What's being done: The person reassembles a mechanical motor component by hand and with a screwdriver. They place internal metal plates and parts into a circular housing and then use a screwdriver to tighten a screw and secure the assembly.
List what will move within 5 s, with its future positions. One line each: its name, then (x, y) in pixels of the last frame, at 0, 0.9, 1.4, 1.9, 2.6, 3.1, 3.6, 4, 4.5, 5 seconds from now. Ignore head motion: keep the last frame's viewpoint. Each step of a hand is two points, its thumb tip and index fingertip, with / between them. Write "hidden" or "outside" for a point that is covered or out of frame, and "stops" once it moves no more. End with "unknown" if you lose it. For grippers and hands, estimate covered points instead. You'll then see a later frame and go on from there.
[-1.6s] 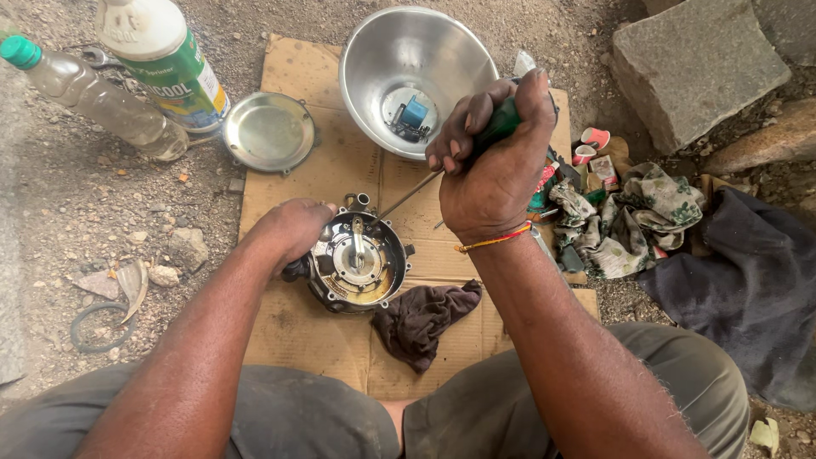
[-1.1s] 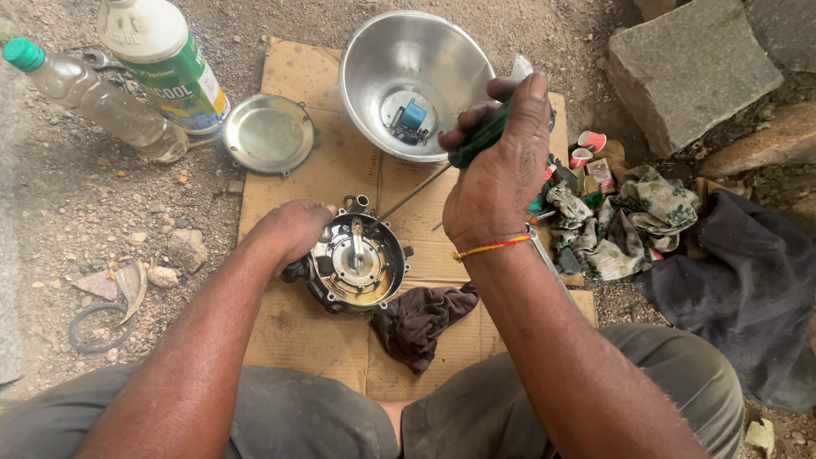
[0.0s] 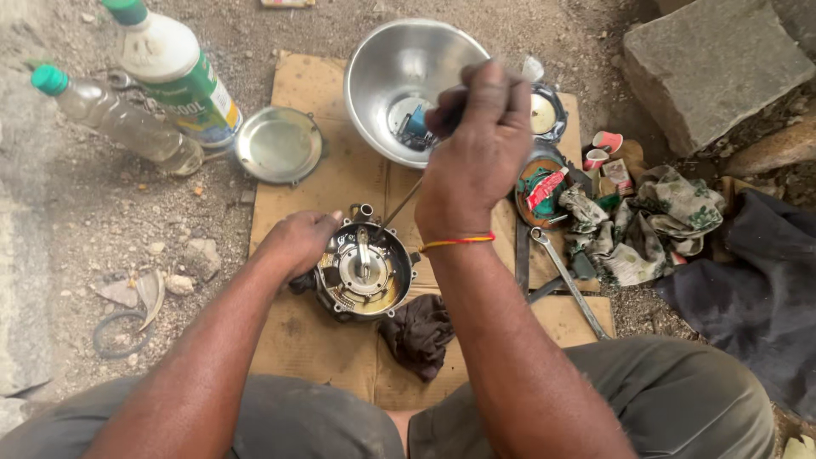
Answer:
green-handled screwdriver: (437, 150) (433, 145) (422, 157) (401, 178) (393, 149) (387, 130) (368, 157) (328, 185) (408, 168) (412, 167)
left hand: (336, 214)/(328, 226) (434, 50)/(439, 44) (513, 60)/(502, 109) (494, 84)/(493, 87) (455, 63)/(444, 108) (387, 95)/(374, 64) (365, 193)/(373, 182) (359, 342)/(276, 262) (311, 289)/(329, 223) (315, 315)/(322, 227)
right hand: (502, 67)/(470, 88) (482, 63)/(452, 74) (510, 66)/(470, 69) (514, 58)/(480, 66) (452, 82)/(430, 82) (429, 80)/(411, 74) (398, 74)/(367, 91) (346, 58)/(332, 66) (456, 80)/(445, 99) (463, 77)/(422, 101)

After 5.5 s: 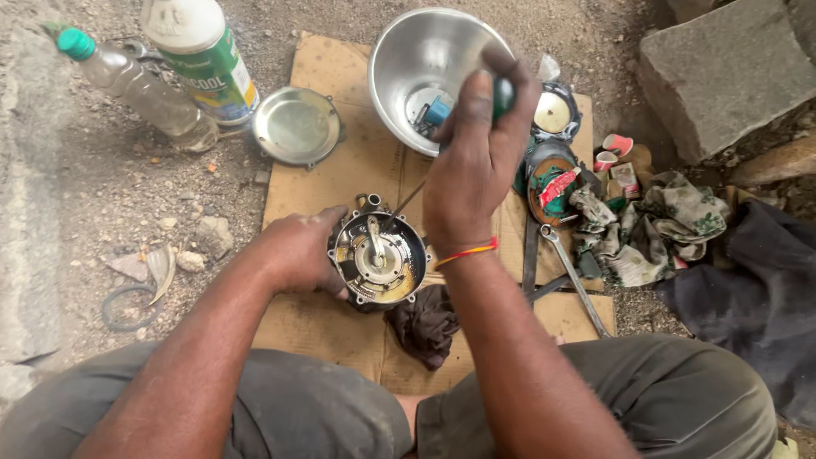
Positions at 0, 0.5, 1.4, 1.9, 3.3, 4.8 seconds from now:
green-handled screwdriver: (449, 147) (434, 151) (430, 138) (440, 131) (456, 118) (452, 82)
round black motor housing: (379, 258) (378, 258) (380, 263) (377, 255) (392, 262) (395, 214)
left hand: (339, 300)/(342, 207) (336, 299)/(338, 207) (334, 287)/(336, 217) (450, 143)/(446, 132) (382, 236)/(345, 245) (379, 199)/(350, 167)
right hand: (490, 86)/(476, 73) (477, 67)/(448, 79) (448, 52)/(457, 67) (456, 60)/(474, 51) (457, 64)/(486, 8) (459, 35)/outside

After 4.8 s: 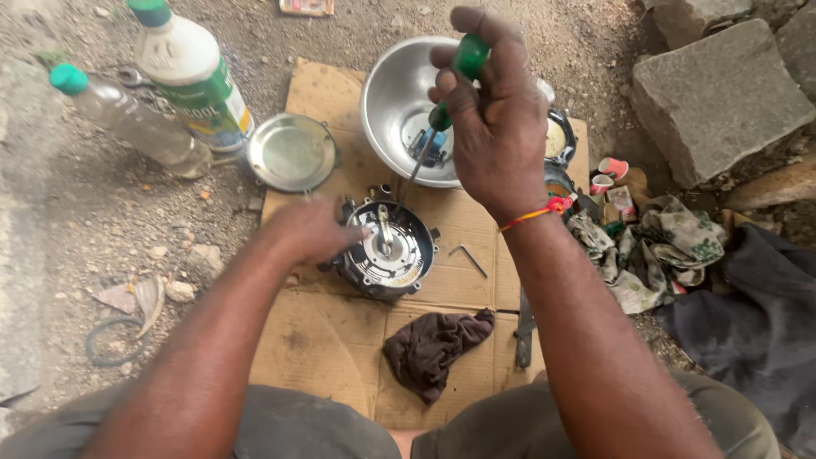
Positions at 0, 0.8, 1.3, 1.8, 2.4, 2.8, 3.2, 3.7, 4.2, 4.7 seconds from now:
green-handled screwdriver: (441, 119) (451, 122) (442, 114) (448, 123) (404, 151) (373, 171) (341, 192) (326, 175) (312, 158) (318, 193)
round black motor housing: (386, 249) (353, 262) stops
left hand: (371, 229)/(341, 195) (408, 186)/(419, 178) (407, 186)/(416, 181) (409, 189)/(414, 183) (401, 32)/(403, 30) (389, 17)/(391, 25) (367, 4)/(374, 22) (268, 11)/(306, 43) (334, 163)/(332, 149) (360, 215)/(352, 201)
right hand: (446, 71)/(459, 29) (517, 17)/(472, 40) (503, 22)/(479, 25) (506, 34)/(475, 41) (363, 53)/(340, 79) (350, 48)/(345, 29) (343, 26)/(318, 54) (295, 42)/(271, 33) (248, 20)/(270, 94) (190, 90)/(258, 170)

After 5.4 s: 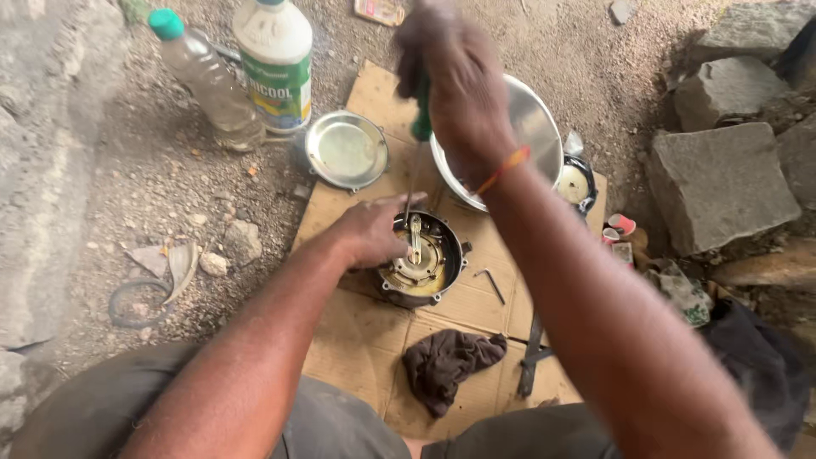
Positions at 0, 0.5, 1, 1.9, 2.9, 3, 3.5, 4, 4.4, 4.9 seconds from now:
green-handled screwdriver: (422, 126) (470, 148) (463, 168) (451, 152) (509, 143) (504, 143) (503, 140) (489, 140) (457, 148) (406, 125)
left hand: (409, 254)/(424, 194) (416, 246)/(427, 199) (430, 215)/(419, 210) (432, 205)/(419, 198) (425, 208)/(426, 203) (420, 202)/(429, 199) (418, 211)/(429, 206) (438, 200)/(446, 182) (439, 197)/(435, 193) (422, 178)/(410, 171)
right hand: (434, 8)/(403, 60) (485, 4)/(494, 87) (505, 50)/(476, 89) (496, 55)/(472, 103) (542, 77)/(549, 57) (545, 80)/(544, 49) (562, 72)/(555, 46) (545, 76)/(548, 47) (492, 90)/(494, 74) (413, 47)/(394, 13)

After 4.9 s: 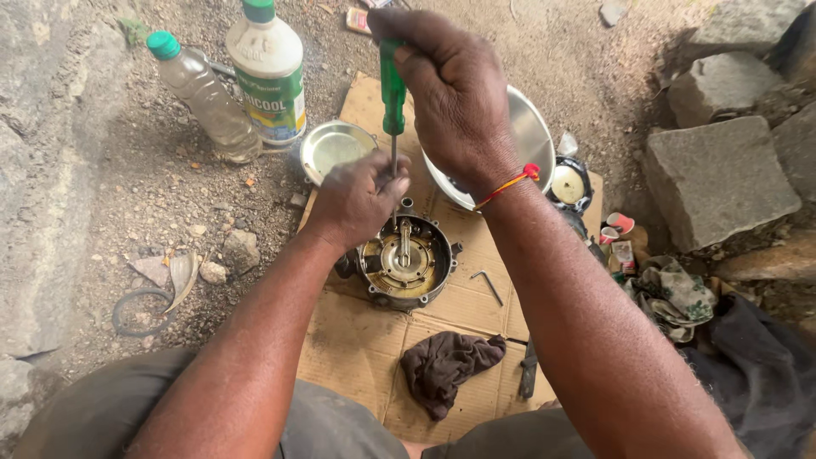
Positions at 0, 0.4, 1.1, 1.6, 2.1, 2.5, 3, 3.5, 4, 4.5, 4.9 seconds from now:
green-handled screwdriver: (394, 124) (397, 129) (412, 121) (395, 126) (390, 126) (448, 66) (477, 136) (476, 143) (467, 161) (439, 161) (429, 139)
left hand: (413, 176)/(401, 170) (418, 187)/(389, 184) (382, 225)/(384, 209) (387, 230)/(393, 218) (388, 232)/(395, 218) (396, 230)/(394, 220) (394, 231)/(391, 222) (392, 231)/(396, 220) stops
right hand: (395, 46)/(376, 15) (367, 57)/(383, 28) (412, 37)/(404, 22) (382, 56)/(380, 38) (359, 66)/(365, 26) (429, 76)/(462, 11) (467, 126)/(515, 68) (468, 132)/(517, 79) (455, 167)/(484, 111) (456, 69)/(427, 99) (444, 83)/(431, 119)

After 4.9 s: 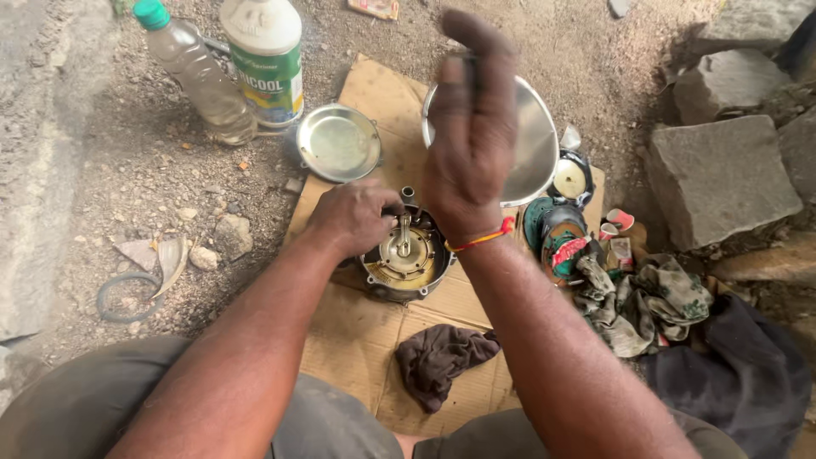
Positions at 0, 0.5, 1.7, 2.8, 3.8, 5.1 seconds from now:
green-handled screwdriver: (435, 135) (448, 130) (430, 137) (433, 126) (436, 132) (539, 185)
small metal connecting rod: (404, 235) (404, 235) (404, 235) (404, 235) hidden (409, 195)
left hand: (387, 221)/(391, 212) (391, 227)/(390, 215) (389, 224)/(385, 219) (389, 227)/(388, 220) (419, 253)/(375, 245) (386, 211)/(381, 210)
right hand: (453, 76)/(437, 114) (447, 47)/(462, 22) (410, 80)/(421, 57) (434, 55)/(428, 32) (429, 56)/(432, 55) (554, 186)/(605, 129)

